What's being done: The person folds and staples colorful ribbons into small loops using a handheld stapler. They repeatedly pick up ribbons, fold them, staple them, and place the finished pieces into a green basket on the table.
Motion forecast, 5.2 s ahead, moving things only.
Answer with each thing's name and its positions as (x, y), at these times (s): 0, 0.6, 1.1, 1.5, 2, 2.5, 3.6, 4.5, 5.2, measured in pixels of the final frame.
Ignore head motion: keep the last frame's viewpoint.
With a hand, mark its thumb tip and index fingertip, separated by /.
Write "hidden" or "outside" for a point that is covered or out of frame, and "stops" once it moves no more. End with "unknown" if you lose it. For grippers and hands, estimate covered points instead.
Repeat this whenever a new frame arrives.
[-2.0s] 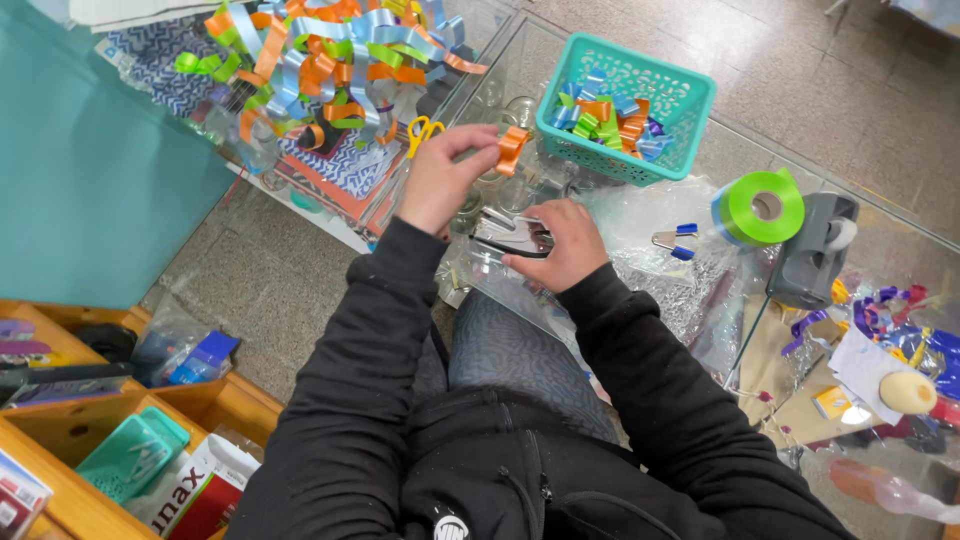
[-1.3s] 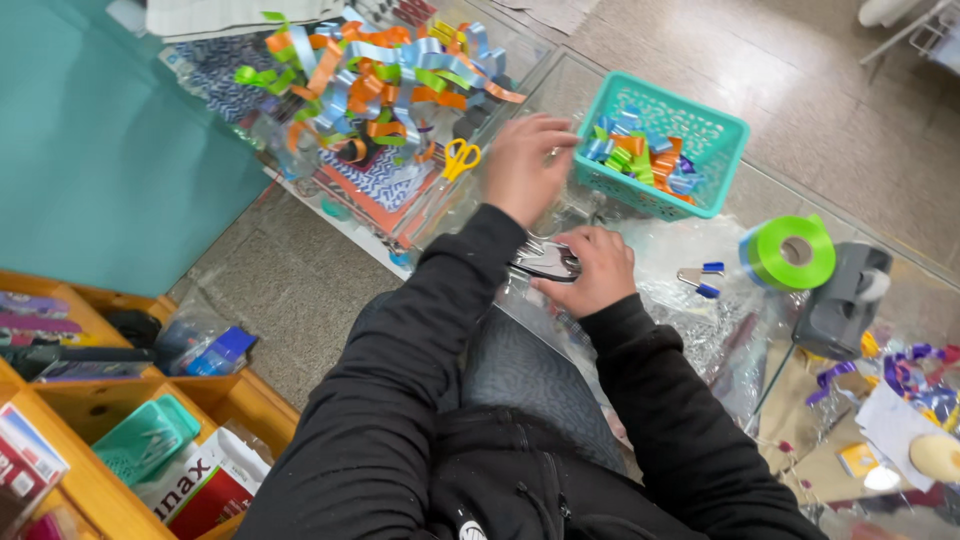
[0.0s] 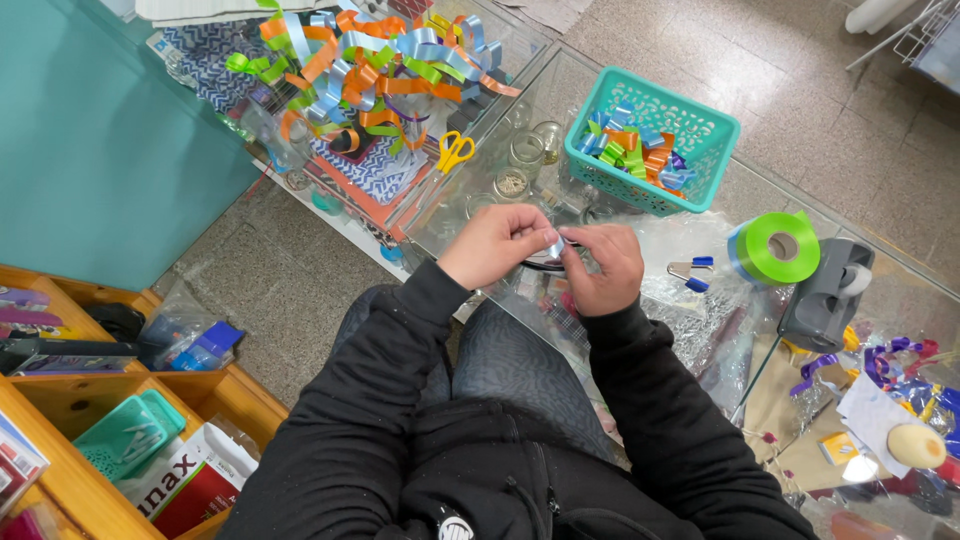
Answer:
light blue ribbon strip: (554, 246) (565, 243) (574, 239) (569, 244) (567, 265) (558, 261) (543, 239) stops
left hand: (549, 237)/(550, 242) (556, 250)/(560, 240) (556, 241)/(570, 235) (551, 236)/(566, 235) (548, 240)/(566, 239) (541, 246)/(557, 244) (535, 225)/(540, 216) (542, 239)/(541, 236) (538, 237)/(538, 234)
right hand: (558, 243)/(563, 230) (553, 244)/(554, 247) (577, 237)/(557, 238) (574, 236)/(558, 250) (577, 243)/(556, 246) (562, 244)/(554, 258) (568, 241)/(545, 255) (564, 240)/(554, 251) (562, 242)/(556, 235)

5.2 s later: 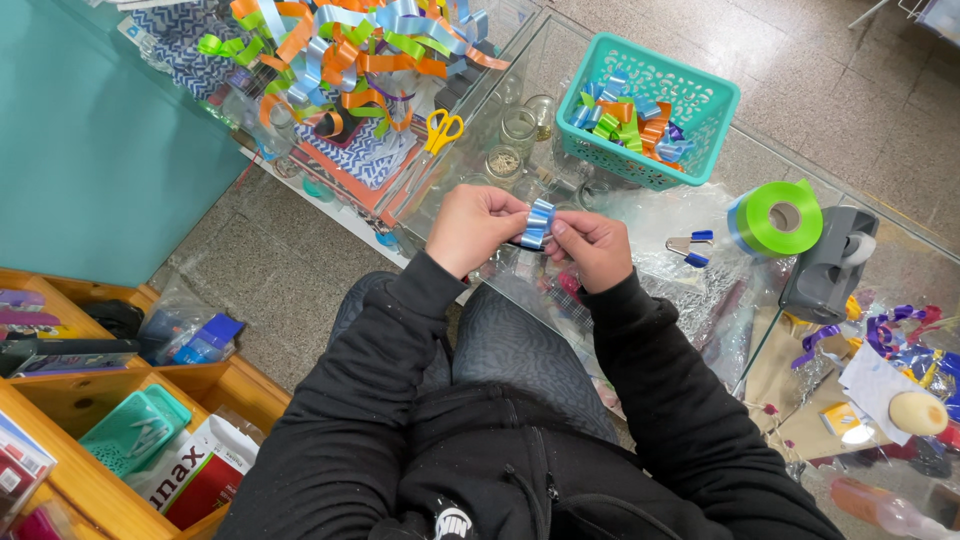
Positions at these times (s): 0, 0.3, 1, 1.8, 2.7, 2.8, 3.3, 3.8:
black and silver stapler: (534, 243) (534, 243) (534, 243) (529, 224) (515, 249) (515, 250) (525, 240) (553, 208)
light blue ribbon strip: (538, 224) (539, 225) (545, 229) (481, 205) (484, 227) (485, 229) (483, 212) (530, 154)
left hand: (531, 219)/(530, 216) (534, 221)/(536, 216) (533, 226)/(534, 214) (479, 201)/(481, 192) (474, 224)/(481, 213) (476, 225)/(482, 214) (472, 209)/(479, 198) (527, 149)/(525, 143)
right hand: (555, 223)/(549, 216) (551, 224)/(549, 217) (549, 226)/(552, 225) (528, 248)/(542, 212) (511, 278)/(530, 236) (511, 274)/(530, 238) (516, 263)/(538, 232) (530, 244)/(567, 205)

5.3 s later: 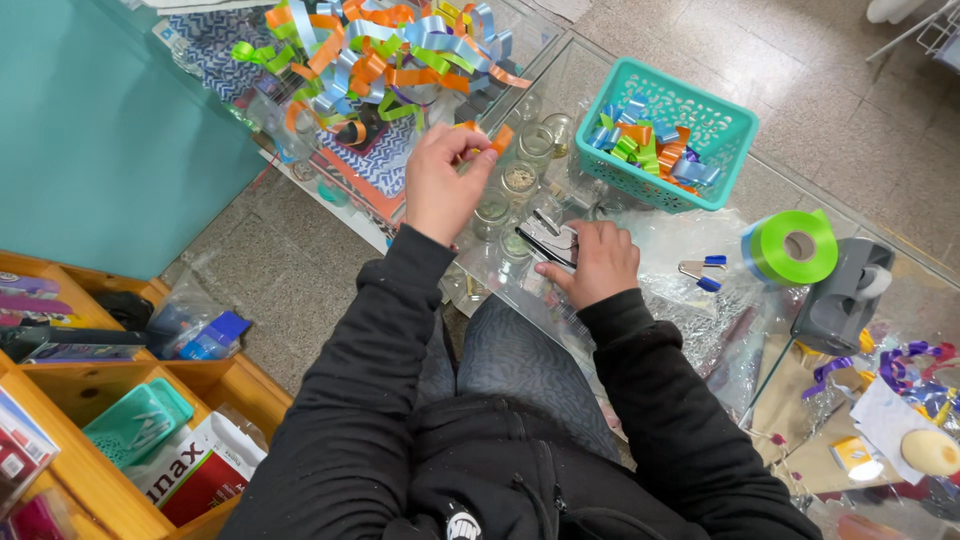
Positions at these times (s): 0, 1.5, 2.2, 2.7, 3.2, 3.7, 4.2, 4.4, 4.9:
orange ribbon strip: (489, 139) (594, 220) (585, 216) (581, 228) (575, 246) (576, 248) (569, 236) (570, 222) (565, 233)
left hand: (494, 156)/(488, 152) (555, 239)/(557, 237) (556, 231)/(560, 232) (571, 224)/(573, 220) (582, 225)/(585, 219) (585, 230)/(590, 222) (566, 221)/(570, 231) (558, 228)/(561, 228) (553, 243)/(556, 238)
right hand: (538, 272)/(574, 228) (568, 237)/(575, 248) (562, 237)/(567, 235) (567, 234)/(574, 243) (582, 227)/(592, 220) (585, 226)/(598, 228) (574, 230)/(587, 233) (568, 235)/(579, 238) (577, 233)/(582, 224)

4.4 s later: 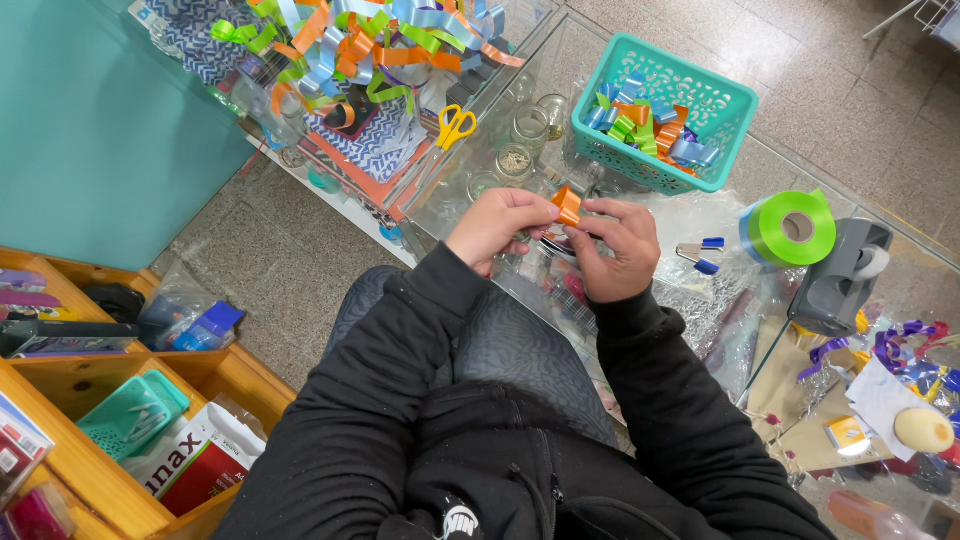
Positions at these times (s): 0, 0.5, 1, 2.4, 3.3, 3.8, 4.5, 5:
black and silver stapler: (561, 245) (561, 245) (561, 245) (561, 245) (561, 245) (561, 245) (559, 229) (553, 223)
orange ribbon strip: (567, 207) (562, 219) (556, 226) (564, 216) (568, 225) (565, 229) (534, 203) (503, 196)
left hand: (555, 213)/(558, 213) (550, 229)/(553, 224) (548, 214)/(553, 208) (555, 211)/(557, 207) (566, 223)/(564, 210) (563, 227)/(562, 212) (530, 199)/(530, 190) (504, 191)/(505, 185)
right hand: (566, 221)/(577, 224) (574, 219)/(579, 209) (560, 226)/(564, 219) (573, 221)/(569, 226) (575, 220)/(569, 227) (573, 224)/(570, 228) (542, 243)/(560, 206) (545, 248)/(564, 205)

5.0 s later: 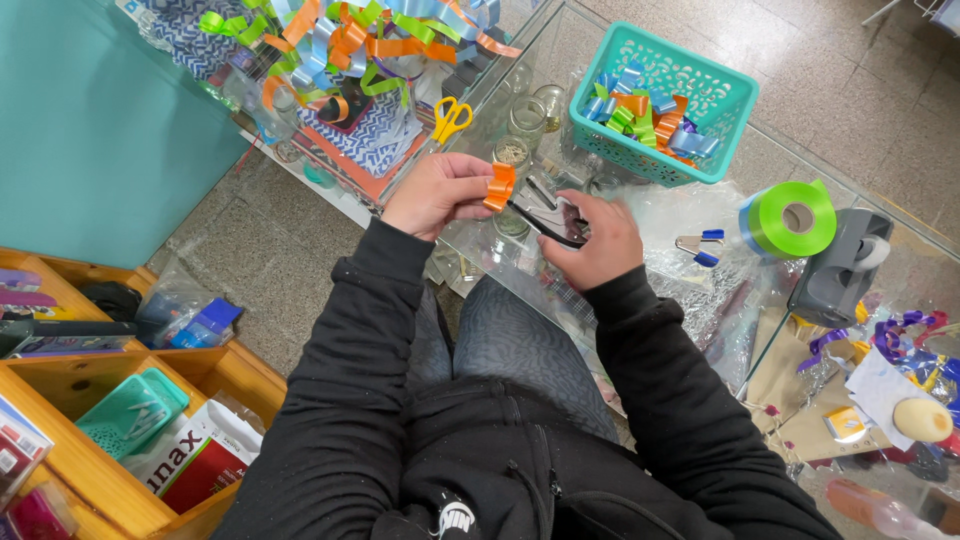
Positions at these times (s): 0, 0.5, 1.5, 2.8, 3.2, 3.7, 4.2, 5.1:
black and silver stapler: (550, 214) (530, 238) (543, 240) (571, 208) (578, 227) stops
orange ribbon strip: (499, 187) (492, 208) (516, 219) (558, 130) (659, 87) hidden hidden hidden
lime green ribbon strip: hidden hidden hidden (434, 19) (434, 19) (434, 19) (434, 19) (481, 114)
left hand: (500, 183)/(501, 177) (486, 204)/(493, 190) (509, 213)/(516, 205) (553, 135)/(553, 142) (638, 87)/(636, 111) (659, 104)/(668, 107) (443, 79)/(442, 47) (470, 133)/(461, 104)
right hand: (542, 240)/(561, 195) (525, 264)/(527, 216) (535, 258)/(549, 246) (526, 255)/(555, 206) (528, 252)/(560, 206) (549, 254)/(571, 227) (526, 253)/(550, 209) (529, 252)/(552, 207)

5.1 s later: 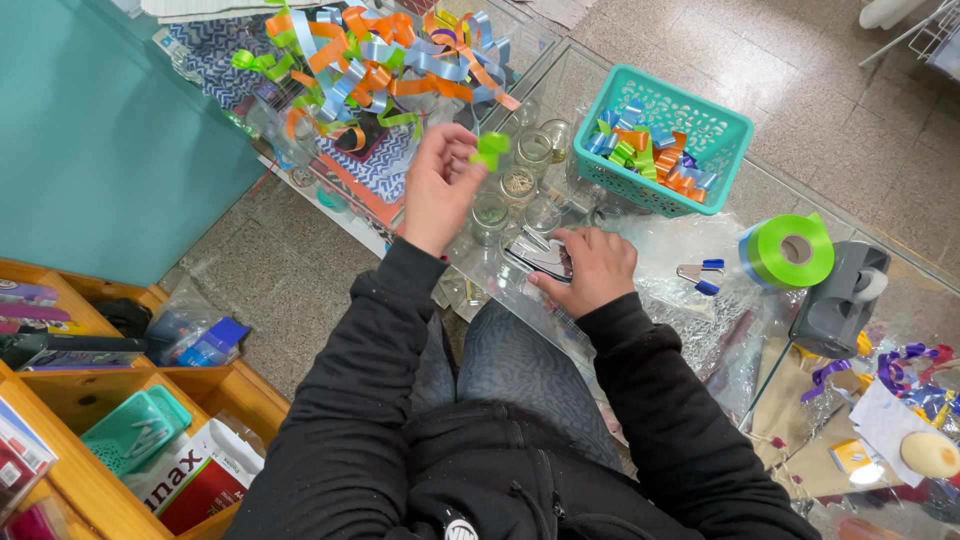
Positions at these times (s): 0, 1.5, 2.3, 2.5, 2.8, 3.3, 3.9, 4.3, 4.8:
lime green ribbon strip: (489, 150) (604, 223) (560, 261) (557, 257) (569, 261) (565, 256) (555, 246) (555, 241) (562, 256)
left hand: (479, 166)/(472, 140) (561, 245)/(557, 252) (560, 236)/(561, 234) (557, 227)/(561, 222) (569, 236)/(572, 227) (553, 225)/(551, 240) (549, 241)/(547, 243) (549, 242)/(549, 239) (561, 257)/(559, 254)
right hand: (533, 279)/(555, 237) (587, 228)/(591, 233) (561, 246)/(562, 251) (575, 244)/(571, 238) (573, 237)/(583, 237) (572, 238)/(585, 240) (563, 247)/(566, 252) (566, 244)/(568, 241) (561, 249)/(564, 247)

